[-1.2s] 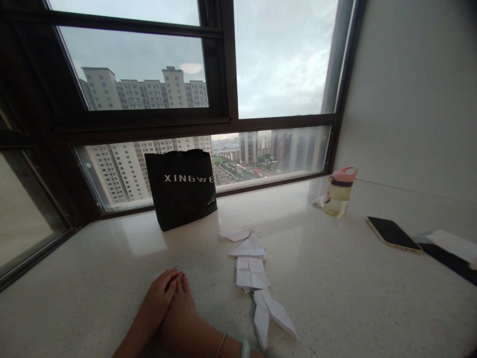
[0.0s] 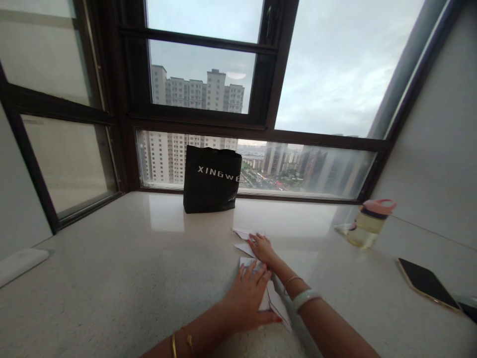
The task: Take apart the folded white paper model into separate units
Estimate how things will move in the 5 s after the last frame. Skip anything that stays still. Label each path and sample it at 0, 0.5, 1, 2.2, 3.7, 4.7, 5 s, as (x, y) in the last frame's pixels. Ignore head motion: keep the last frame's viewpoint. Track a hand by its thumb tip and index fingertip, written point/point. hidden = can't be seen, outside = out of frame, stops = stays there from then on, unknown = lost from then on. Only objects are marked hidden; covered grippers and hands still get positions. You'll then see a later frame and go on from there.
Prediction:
butterfly-shaped white origami: (277, 303) (277, 303) (277, 303) (277, 303) (277, 303) (277, 303) (217, 291)
bunch of folded white papers: hidden (225, 246) (230, 252) (217, 254) (216, 257) (214, 255) (220, 256)
left hand: (284, 326)/(274, 274) (212, 259)/(213, 238) (216, 253)/(215, 257) (200, 252)/(202, 242) (201, 254)/(201, 244) (200, 253)/(198, 239) (216, 248)/(213, 239)
right hand: (250, 242)/(249, 237) (242, 242)/(240, 243) (246, 237)/(249, 230) (234, 263)/(233, 242) unknown

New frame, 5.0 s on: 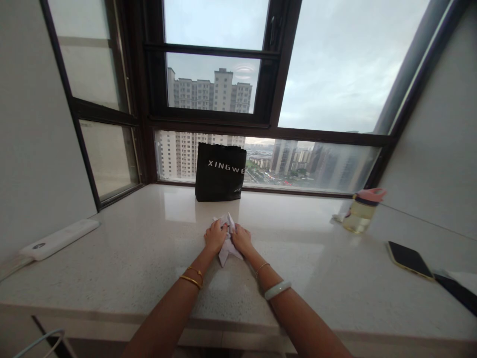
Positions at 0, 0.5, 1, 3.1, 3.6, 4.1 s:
butterfly-shaped white origami: (226, 253) (218, 247) (220, 246) (217, 264) stops
bunch of folded white papers: (227, 231) (220, 226) (221, 225) (216, 224) (215, 227) (222, 230)
left hand: (225, 226)/(222, 220) (206, 209)/(212, 203) (220, 218)/(223, 217) (202, 215)/(198, 210) (202, 215)/(198, 211) unknown
right hand: (232, 228)/(232, 225) (247, 208)/(243, 203) (226, 217)/(220, 216) (235, 222)/(230, 223) unknown

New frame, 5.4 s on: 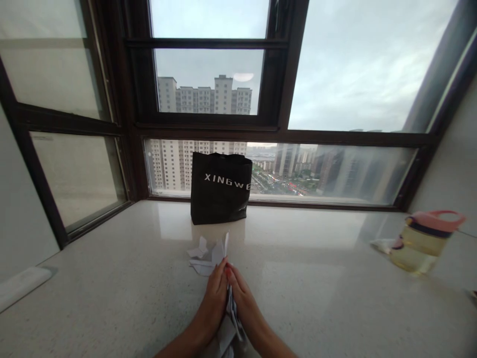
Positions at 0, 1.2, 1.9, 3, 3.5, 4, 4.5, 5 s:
flat square white origami: hidden hidden (188, 302) (111, 307) stops
triangular white origami: hidden (238, 301) hidden (165, 277) stops
folded white paper model: hidden (232, 268) (244, 275) (179, 258) stops
bunch of folded white papers: (226, 273) (219, 263) (219, 261) (160, 254) stops
left hand: (226, 274)/(227, 260) (221, 340)/(220, 277) (254, 295)/(249, 267) (223, 284)/(220, 257) (230, 299)/(227, 272) stops
right hand: (229, 272)/(222, 264) (237, 282)/(238, 267) (262, 289)/(248, 267) (253, 282)/(248, 266) (237, 297)/(239, 274) (236, 299)/(238, 274) stops

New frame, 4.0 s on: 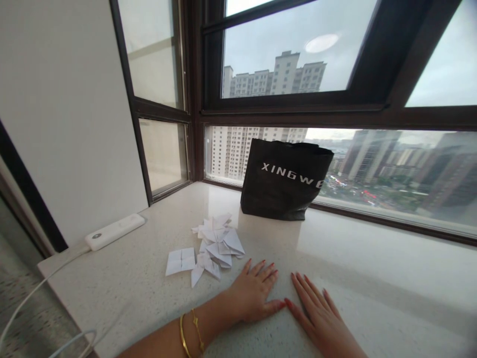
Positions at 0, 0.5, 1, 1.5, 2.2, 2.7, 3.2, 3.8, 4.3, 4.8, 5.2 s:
butterfly-shaped white origami: (204, 266) (204, 266) (204, 266) (204, 266) (204, 266) (204, 266) (204, 266) (204, 266) (211, 269) (218, 271) (222, 283)
flat square white origami: (180, 261) (180, 261) (180, 261) (180, 261) (180, 261) (180, 261) (180, 261) (180, 261) (180, 261) (198, 268) (212, 274)
triangular white origami: (219, 255) (219, 255) (219, 255) (219, 255) (219, 255) (219, 255) (219, 255) (219, 255) (225, 254) (231, 254) (241, 263)
folded white paper model: (233, 241) (233, 241) (233, 241) (233, 241) (233, 241) (233, 241) (233, 241) (233, 241) (233, 241) (245, 244) (257, 252)
bunch of folded white papers: (214, 232) (214, 232) (214, 232) (214, 232) (214, 232) (214, 232) (214, 232) (214, 232) (216, 232) (225, 234) (236, 243)

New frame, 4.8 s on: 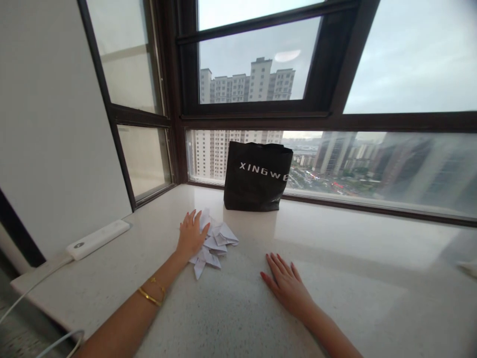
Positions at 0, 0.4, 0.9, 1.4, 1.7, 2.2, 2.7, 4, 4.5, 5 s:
butterfly-shaped white origami: (204, 260) (209, 270) (230, 290) stops
flat square white origami: (187, 260) (200, 264) (218, 276) (208, 261) stops
triangular white origami: (215, 244) (225, 251) (251, 266) (260, 270) stops
folded white paper model: (227, 234) (238, 240) (263, 251) (266, 256) (268, 255) (262, 250) (265, 252) (258, 253) (264, 256) (264, 256)
bunch of folded white papers: (210, 229) (220, 236) (239, 244) (239, 244) (240, 245) (238, 242) (238, 242) (242, 245) (237, 242) (236, 240)
left hand: (208, 226)/(201, 214) (221, 238)/(215, 229) (236, 244)/(236, 235) (241, 256)/(245, 246) (240, 255)/(244, 244) (242, 244)/(243, 246) (245, 247)/(248, 239) (239, 247)/(248, 244) (231, 234)/(229, 223) (231, 231)/(219, 213)
right hand: (262, 275)/(266, 258) (262, 275)/(265, 258) (271, 257)/(273, 256) (271, 263)/(276, 258) (273, 258)/(276, 263) (278, 251)/(272, 254) (278, 252)/(270, 249) (262, 263)/(262, 254) (251, 289)/(247, 277) (235, 301)/(236, 273)

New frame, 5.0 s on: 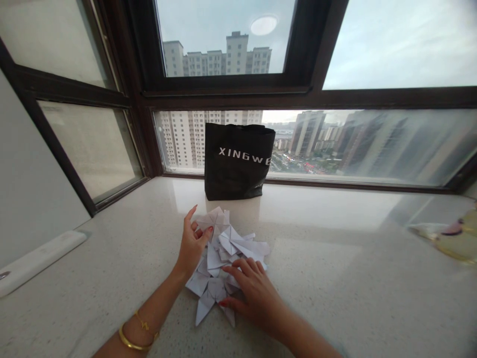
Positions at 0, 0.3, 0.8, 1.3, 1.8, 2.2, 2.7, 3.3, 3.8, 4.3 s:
folded white paper model: (250, 248) (248, 245) (245, 252) (254, 253) (256, 265) (257, 276) (252, 282) (253, 267) (245, 259) (245, 259)
bunch of folded white papers: (218, 237) (219, 237) (218, 237) (221, 234) (226, 233) (236, 240) (236, 242) (216, 233) stops
left hand: (212, 228)/(197, 208) (217, 230)/(214, 223) (209, 229)/(213, 221) (217, 230)/(218, 217) (225, 238)/(219, 224) (235, 253)/(231, 225) (237, 254)/(227, 221) (235, 252)/(237, 241) (244, 261)/(251, 254) (240, 253)/(247, 251)
right hand: (221, 304)/(221, 271) (230, 275)/(226, 261) (246, 260)/(239, 243) (267, 243)/(265, 236) (264, 246)/(260, 238) (258, 251)/(253, 239) (252, 257)/(248, 247) (266, 242)/(267, 224) (253, 252)/(255, 235) (252, 254)/(256, 237)

